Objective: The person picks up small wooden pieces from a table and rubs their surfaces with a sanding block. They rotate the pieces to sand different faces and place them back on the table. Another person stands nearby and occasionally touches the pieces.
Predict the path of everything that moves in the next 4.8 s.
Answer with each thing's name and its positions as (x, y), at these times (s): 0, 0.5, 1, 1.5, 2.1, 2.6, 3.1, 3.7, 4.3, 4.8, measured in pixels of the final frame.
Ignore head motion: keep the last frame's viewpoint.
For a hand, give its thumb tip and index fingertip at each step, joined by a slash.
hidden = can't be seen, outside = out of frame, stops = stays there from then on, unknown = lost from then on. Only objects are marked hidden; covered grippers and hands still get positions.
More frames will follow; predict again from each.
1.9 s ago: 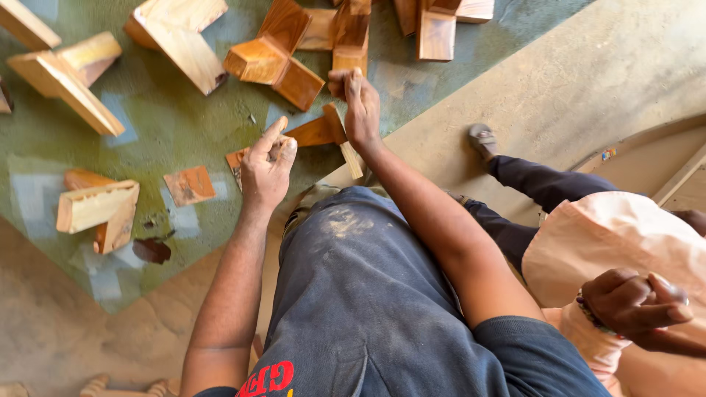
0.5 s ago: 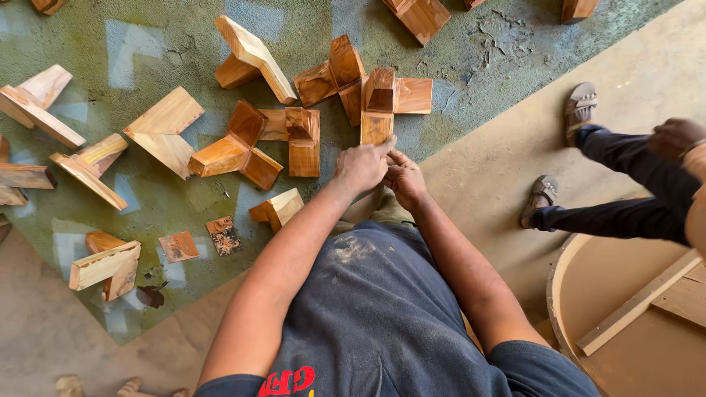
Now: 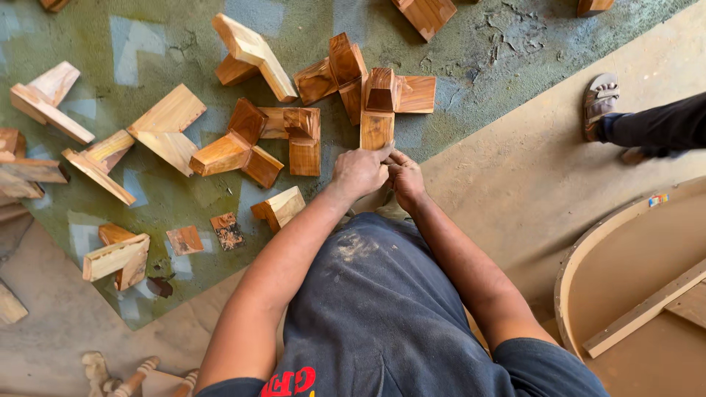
left hand: (383, 163)/(396, 138) (389, 157)/(400, 143) (399, 140)/(399, 102) (380, 182)/(375, 165) (330, 207)/(315, 186) (254, 264)/(239, 249) (221, 279)/(214, 268) (182, 297)/(174, 294) (144, 322)/(138, 313) (135, 324)/(133, 312)
right hand: (385, 164)/(377, 143) (384, 156)/(378, 147) (383, 160)/(379, 150) (388, 157)/(384, 145) (383, 148)/(382, 137) (293, 150)/(236, 172) (226, 196)/(229, 203) (100, 284)/(115, 302) (114, 278)/(120, 292) (115, 285)/(121, 294)

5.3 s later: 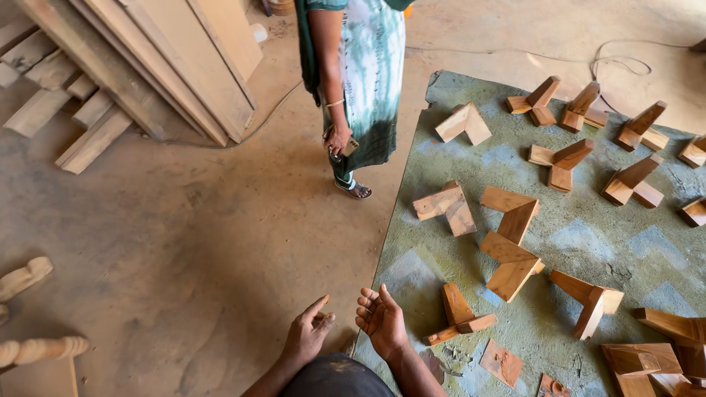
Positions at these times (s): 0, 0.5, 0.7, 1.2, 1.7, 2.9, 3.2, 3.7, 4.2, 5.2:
left hand: (333, 316)/(325, 297) (357, 304)/(357, 287) (355, 290)/(358, 275) (337, 250)/(342, 237) (361, 206)/(363, 197) (401, 208)/(411, 208) (396, 202)/(406, 204) (393, 208)/(402, 210) (380, 205)/(390, 207) (397, 260)/(409, 258)
right hand: (384, 287)/(366, 293) (434, 306)/(416, 304) (432, 305)/(413, 300) (410, 272)/(393, 267) (427, 226)/(411, 224) (448, 277)/(431, 266) (441, 273)/(426, 263) (439, 282)/(424, 271) (401, 279)/(395, 273) (512, 378)/outside

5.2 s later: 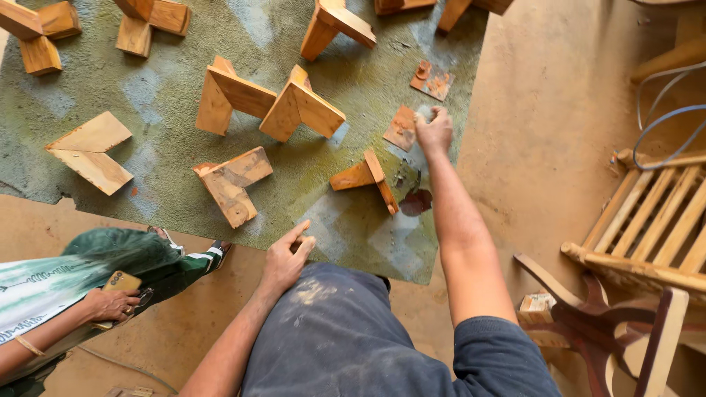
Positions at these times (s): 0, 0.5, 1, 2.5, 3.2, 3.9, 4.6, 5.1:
dark putty-smeared scraper: (431, 81) (431, 77) (421, 86) (298, 213) (291, 209) stops
wooden corner leg with dark-streaked base: (231, 182) (231, 182) (231, 182) (231, 182) (237, 181) (245, 185) (235, 181) (224, 183)
left hand: (311, 242)/(306, 223) (295, 250)/(287, 236) (292, 229)/(282, 212) (214, 264)/(217, 261) (207, 233)/(205, 224) (214, 221)/(222, 203) (223, 207)/(227, 197) (211, 212)/(217, 203)
right hand: (414, 110)/(434, 103) (435, 97)/(461, 76) (442, 97)/(445, 92) (323, 192)/(347, 178) (252, 145)/(306, 160) (282, 174)/(310, 149) (270, 158)/(302, 133) (260, 161)/(294, 134)

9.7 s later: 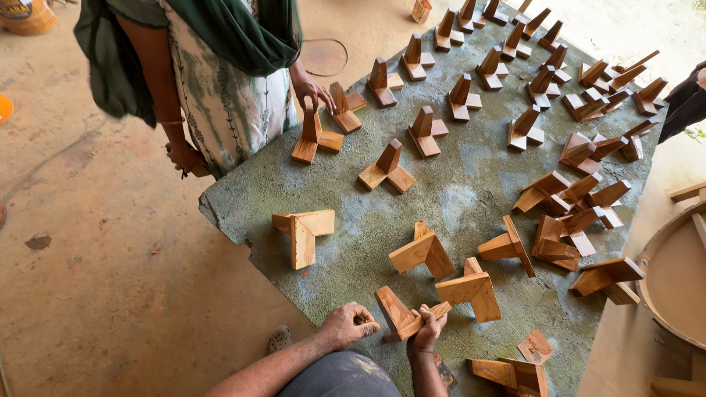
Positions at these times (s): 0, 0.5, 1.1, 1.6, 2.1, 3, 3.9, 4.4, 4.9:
wooden corner leg with dark-streaked base: (406, 318) (407, 311) (394, 299) (394, 291) (387, 293) (385, 290) (387, 291) (391, 294) (395, 293)
left hand: (378, 329)/(368, 324) (362, 318)/(354, 315) (321, 305)/(314, 306) (328, 292)/(322, 295) (336, 301)/(327, 304) (342, 295)/(332, 300) (323, 300)/(317, 301) (339, 292)/(331, 295) (305, 269)/(300, 268)
right hand: (425, 304)/(448, 294) (424, 291)/(448, 282) (403, 273)/(446, 285) (407, 267)/(440, 285) (402, 270)/(429, 286) (398, 266)/(424, 285) (404, 264)/(428, 285) (407, 279)/(439, 291) (318, 247)/(354, 243)

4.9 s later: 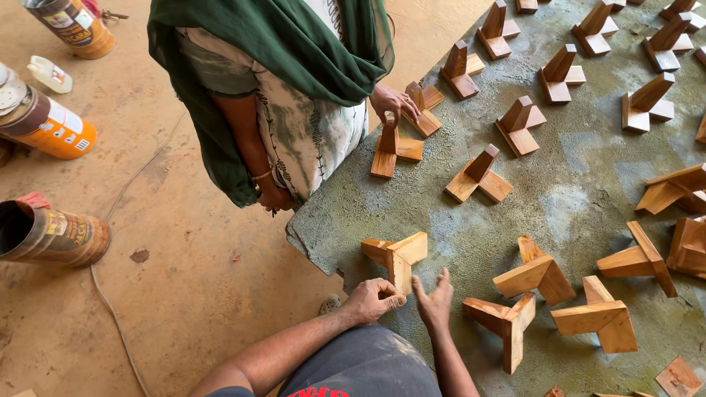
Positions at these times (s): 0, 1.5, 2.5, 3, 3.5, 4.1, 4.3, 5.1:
wooden corner leg with pale base: (396, 256) (421, 300) (418, 304) (422, 304) (421, 301) (435, 292) (431, 299) (428, 309)
left hand: (405, 302)/(397, 297) (410, 291)/(418, 282) (364, 278)/(367, 267) (362, 286)/(363, 275) (377, 295)/(381, 285) (378, 268)/(382, 252) (385, 289)/(384, 275) (380, 300)/(382, 289)
right hand: (412, 272)/(447, 263) (426, 313)/(419, 308) (436, 327)/(422, 315) (429, 339)/(444, 306) (430, 284)/(431, 289) (425, 312)/(449, 286) (419, 323)/(447, 299) (433, 332)/(452, 312)

